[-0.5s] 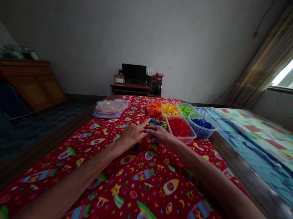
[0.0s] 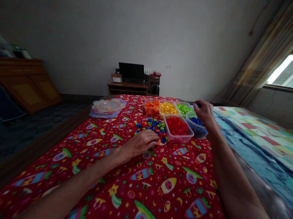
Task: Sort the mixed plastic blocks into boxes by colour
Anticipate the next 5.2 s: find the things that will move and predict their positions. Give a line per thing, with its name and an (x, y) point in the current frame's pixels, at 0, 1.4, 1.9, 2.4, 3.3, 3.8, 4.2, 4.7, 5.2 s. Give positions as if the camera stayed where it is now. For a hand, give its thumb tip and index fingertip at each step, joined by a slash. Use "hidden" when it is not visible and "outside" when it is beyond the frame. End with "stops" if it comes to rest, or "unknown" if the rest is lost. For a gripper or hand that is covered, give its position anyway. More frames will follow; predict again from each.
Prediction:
handful of green blocks: hidden hidden hidden hidden (145, 123) (144, 122) (176, 106) hidden hidden
left hand: (157, 143)/(160, 140) (137, 125)/(140, 125) (143, 128)/(145, 127) (144, 131)/(143, 130) (144, 124)/(140, 126) (145, 123)/(141, 124) (139, 121)/(138, 125) (140, 122)/(139, 126) (143, 135)/(145, 133)
right hand: (193, 105)/(191, 104) (139, 129)/(142, 128) (155, 128)/(154, 128) (150, 124)/(148, 125) (150, 127)/(147, 126) (141, 121)/(141, 124) (172, 108)/(170, 108) (177, 99)/(174, 99) (160, 121)/(157, 123)

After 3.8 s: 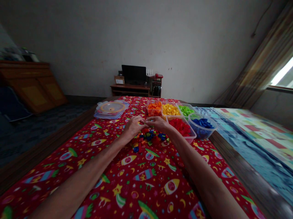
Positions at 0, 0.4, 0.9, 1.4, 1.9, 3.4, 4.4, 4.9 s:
handful of green blocks: (146, 123) (178, 107) hidden hidden hidden hidden hidden hidden
handful of green blocks: hidden hidden hidden hidden hidden (147, 126) (188, 103) hidden
left hand: (148, 124)/(144, 125) (142, 121)/(141, 126) (143, 123)/(142, 126) (145, 135)/(147, 134) (146, 132)/(147, 133) (146, 128)/(148, 118) (138, 122)/(141, 119) (150, 131)/(153, 130)
right hand: (144, 122)/(144, 125) (174, 110)/(173, 109) (179, 101)/(176, 100) (162, 122)/(159, 124) (157, 127)/(155, 127) (143, 125)/(145, 130) (185, 101)/(184, 101) (162, 120)/(159, 125)

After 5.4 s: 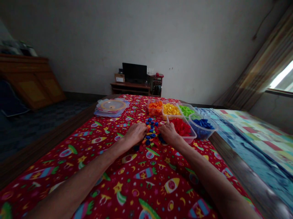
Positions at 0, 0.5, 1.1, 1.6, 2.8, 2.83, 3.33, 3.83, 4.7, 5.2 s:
handful of green blocks: hidden hidden hidden (154, 132) (167, 114) (171, 111) hidden hidden hidden hidden
handful of blue blocks: hidden hidden hidden hidden hidden hidden hidden hidden (150, 121) (140, 123)
left hand: (146, 132)/(146, 135) (151, 146)/(150, 145) (144, 143)/(149, 142) (147, 132)/(148, 130) (140, 120)/(142, 119) (139, 120)/(141, 119) (135, 122)/(139, 121) (141, 124)/(143, 121) (141, 124)/(142, 121) (138, 115)/(139, 114)
right hand: (163, 132)/(161, 134) (156, 130)/(155, 131) (158, 131)/(158, 133) (156, 134)/(155, 136) (164, 114)/(164, 117) (167, 111)/(167, 114) (184, 98)/(182, 97) (162, 128)/(158, 128) (156, 122)/(153, 122) (141, 126)/(137, 122)

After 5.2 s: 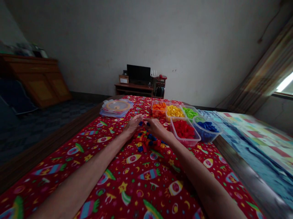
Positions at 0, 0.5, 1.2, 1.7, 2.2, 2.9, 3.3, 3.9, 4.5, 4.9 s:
handful of blue blocks: (144, 123) (145, 122) (203, 120) hidden hidden hidden hidden hidden hidden hidden
handful of blue blocks: hidden hidden hidden hidden hidden hidden hidden hidden (152, 120) (173, 111)
left hand: (143, 116)/(143, 115) (144, 116)/(146, 123) (144, 122)/(145, 124) (144, 124)/(146, 125) (143, 129)/(146, 126) (145, 130)/(148, 128) (147, 131)/(150, 128) (149, 129)/(147, 129) (146, 117)/(145, 121) (139, 122)/(141, 127)
right hand: (145, 127)/(142, 123) (145, 125)/(142, 121) (204, 117)/(203, 120) (179, 108)/(176, 110) (153, 133)/(153, 131) (157, 128)/(154, 128) (157, 126)/(154, 125) unknown

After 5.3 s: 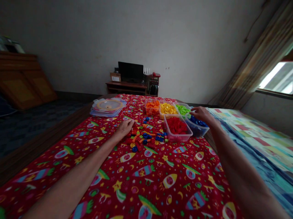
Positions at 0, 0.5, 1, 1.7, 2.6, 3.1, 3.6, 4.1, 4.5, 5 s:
pile of mixed plastic blocks: (145, 137) (145, 137) (145, 137) (145, 137) (145, 137) (145, 137) (145, 137) (149, 131) (149, 137) (143, 136)
handful of blue blocks: hidden hidden (148, 135) (148, 135) (149, 128) (153, 129) (196, 114) hidden hidden hidden
left hand: (134, 121)/(136, 124) (144, 136)/(147, 136) (146, 136)/(148, 135) (147, 137)/(149, 135) (150, 127)/(150, 126) (146, 119)/(147, 119) (148, 125)/(149, 127) (162, 150)/(167, 147) (147, 132)/(148, 131) (135, 156)/(137, 133)
right hand: (191, 111)/(190, 111) (156, 135)/(154, 139) (156, 134)/(152, 137) (152, 137)/(149, 137) (151, 124)/(149, 127) (149, 123)/(150, 125) (193, 112)/(192, 113) (198, 106)/(195, 110) (167, 123)/(165, 126) (148, 143)/(147, 141)

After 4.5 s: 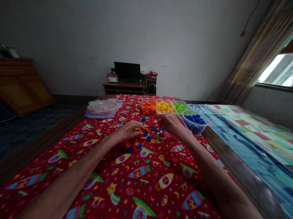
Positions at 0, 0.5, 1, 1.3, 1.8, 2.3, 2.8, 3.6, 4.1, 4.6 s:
pile of mixed plastic blocks: (144, 137) (138, 137) (137, 130) (140, 135) stops
handful of red blocks: hidden hidden hidden hidden hidden (129, 133) (134, 127) (169, 112) hidden hidden
left hand: (143, 132)/(144, 130) (132, 157)/(133, 134) (136, 122)/(137, 117) (132, 128)/(133, 128) (130, 128)/(132, 125) (131, 138)/(132, 136) (139, 128)/(137, 128) (133, 127)/(134, 125) (136, 132)/(138, 124) (135, 130)/(134, 125)
right hand: (162, 121)/(161, 124) (144, 143)/(143, 141) (150, 125)/(148, 127) (144, 131)/(143, 131) (149, 132)/(145, 131) (144, 133)/(143, 135) (135, 135)/(131, 128) (166, 111)/(164, 112) (148, 133)/(145, 131) (144, 129)/(143, 128)

